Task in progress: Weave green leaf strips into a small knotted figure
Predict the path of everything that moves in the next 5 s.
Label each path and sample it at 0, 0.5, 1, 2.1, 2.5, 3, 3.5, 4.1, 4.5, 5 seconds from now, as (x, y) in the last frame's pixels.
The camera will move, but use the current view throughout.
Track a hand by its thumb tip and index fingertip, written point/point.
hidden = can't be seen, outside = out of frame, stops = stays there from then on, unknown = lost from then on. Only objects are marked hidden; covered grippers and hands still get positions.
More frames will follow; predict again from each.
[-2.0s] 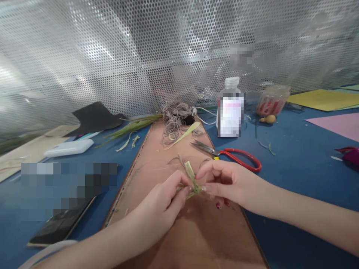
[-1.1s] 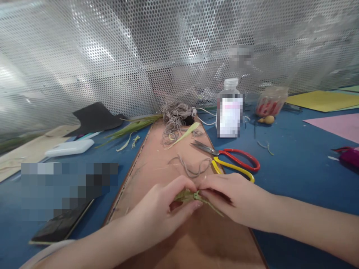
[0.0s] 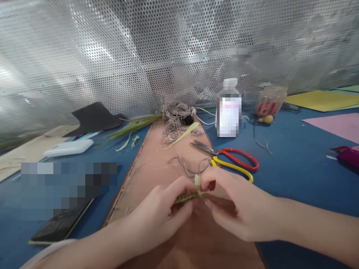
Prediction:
left hand: (192, 202)/(198, 201) (191, 193)/(194, 197) (188, 195)/(190, 200) (190, 197)/(195, 199) (191, 195)/(194, 199) (191, 198)/(193, 202) (191, 196)/(193, 201) (192, 196)/(194, 201) (192, 196)/(197, 199) (192, 197)/(196, 196)
right hand: (213, 200)/(205, 194) (209, 194)/(204, 199) (213, 195)/(203, 200) (211, 194)/(208, 204) (210, 196)/(210, 207) (210, 196)/(207, 203) (210, 196)/(209, 204) (210, 195)/(208, 203) (210, 188)/(195, 185) (207, 190)/(197, 195)

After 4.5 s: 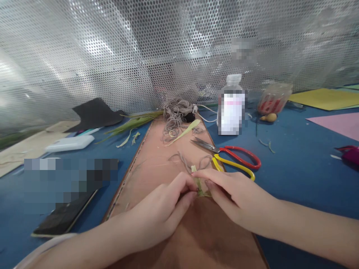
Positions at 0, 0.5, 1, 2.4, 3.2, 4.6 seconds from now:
green woven leaf figure: (200, 191) (199, 191) (199, 191) (198, 189) (198, 189) (196, 185)
left hand: (193, 193)/(198, 197) (193, 194)/(197, 193) (197, 193)/(202, 197) (190, 195)/(197, 200) (194, 187)/(196, 197) (197, 187)/(194, 191)
right hand: (212, 185)/(196, 182) (208, 188)/(198, 192) (207, 185)/(199, 190) (209, 195)/(197, 189) (210, 191)/(206, 196) (209, 185)/(206, 191)

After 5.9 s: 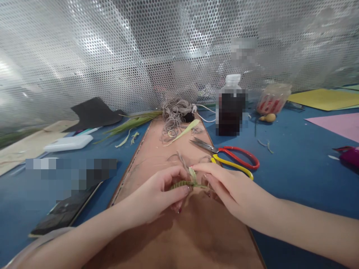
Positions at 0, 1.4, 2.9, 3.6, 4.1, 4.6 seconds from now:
green woven leaf figure: (193, 184) (200, 183) (195, 185) (195, 191) (196, 195) (196, 194)
left hand: (193, 186)/(193, 187) (189, 177)/(188, 183) (190, 179)/(188, 177) (193, 197)/(190, 198) (196, 195)/(190, 194) (194, 191)/(193, 193)
right hand: (210, 179)/(193, 173) (210, 188)/(213, 195) (207, 192)/(205, 200) (207, 198)/(206, 204) (205, 199)/(207, 207) (210, 197)/(200, 199)

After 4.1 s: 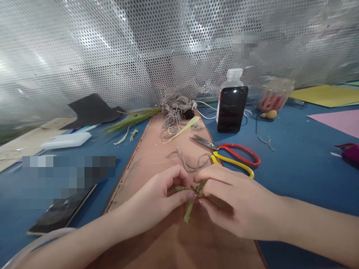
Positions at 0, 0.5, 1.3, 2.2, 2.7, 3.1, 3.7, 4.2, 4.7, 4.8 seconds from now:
left hand: (196, 192)/(190, 191) (194, 188)/(194, 190) (193, 183)/(192, 188) (197, 188)/(193, 187) (193, 187)/(195, 188) (192, 186)/(188, 185) (191, 193)/(195, 197) (193, 196)/(195, 202) (191, 194)/(196, 200) (190, 193)/(195, 197)
right hand: (206, 197)/(208, 204) (210, 195)/(201, 197) (208, 191)/(206, 199) (208, 189)/(210, 201) (208, 186)/(195, 185) (210, 180)/(202, 183) (211, 185)/(210, 190) (211, 186)/(212, 191) (213, 185)/(210, 190) (214, 185)/(206, 186)

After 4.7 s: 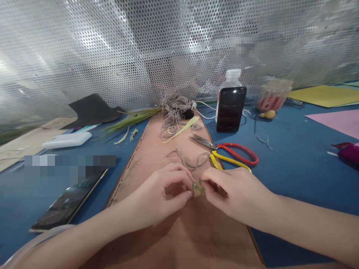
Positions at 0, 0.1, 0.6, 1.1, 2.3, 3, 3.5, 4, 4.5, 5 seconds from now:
green woven leaf figure: (197, 187) (196, 184) (195, 182) (197, 179) (195, 184) (198, 190) (198, 188) (203, 197) (202, 206) (198, 192)
left hand: (189, 191)/(194, 197) (189, 191)/(194, 195) (190, 191)/(196, 195) (185, 171)/(189, 169) (197, 200)/(191, 190) (181, 158)/(184, 173) (187, 169)/(189, 182) (192, 188)/(193, 186) (193, 209)/(199, 209) (195, 199)/(195, 197)
right hand: (211, 184)/(209, 188) (212, 183)/(204, 184) (203, 183)/(194, 181) (205, 181)/(192, 177) (202, 183)/(192, 180) (207, 191)/(189, 178) (210, 196)/(188, 166) (216, 200)/(187, 175) (206, 200)/(182, 177) (198, 187)/(190, 158)

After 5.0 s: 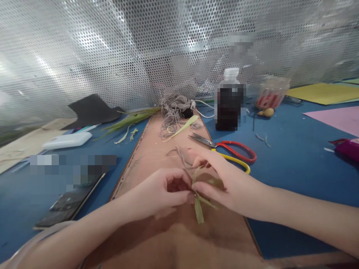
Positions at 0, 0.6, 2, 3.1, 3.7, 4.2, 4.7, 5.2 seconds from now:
green woven leaf figure: (197, 188) (194, 183) (200, 188) (200, 183) (198, 179) (198, 181) (193, 177) (195, 181)
left hand: (195, 196)/(194, 193) (191, 189)/(193, 189) (192, 177)/(201, 170) (201, 189)/(195, 185) (198, 186)/(195, 182) (200, 185)/(192, 181) (196, 180)/(191, 176) (198, 186)/(195, 185)
right hand: (198, 183)/(189, 156) (197, 189)/(196, 164) (202, 187)/(189, 158) (201, 176)/(194, 156) (201, 175)/(201, 165) (201, 176)/(192, 159) (201, 177)/(189, 160) (200, 172)/(198, 173)

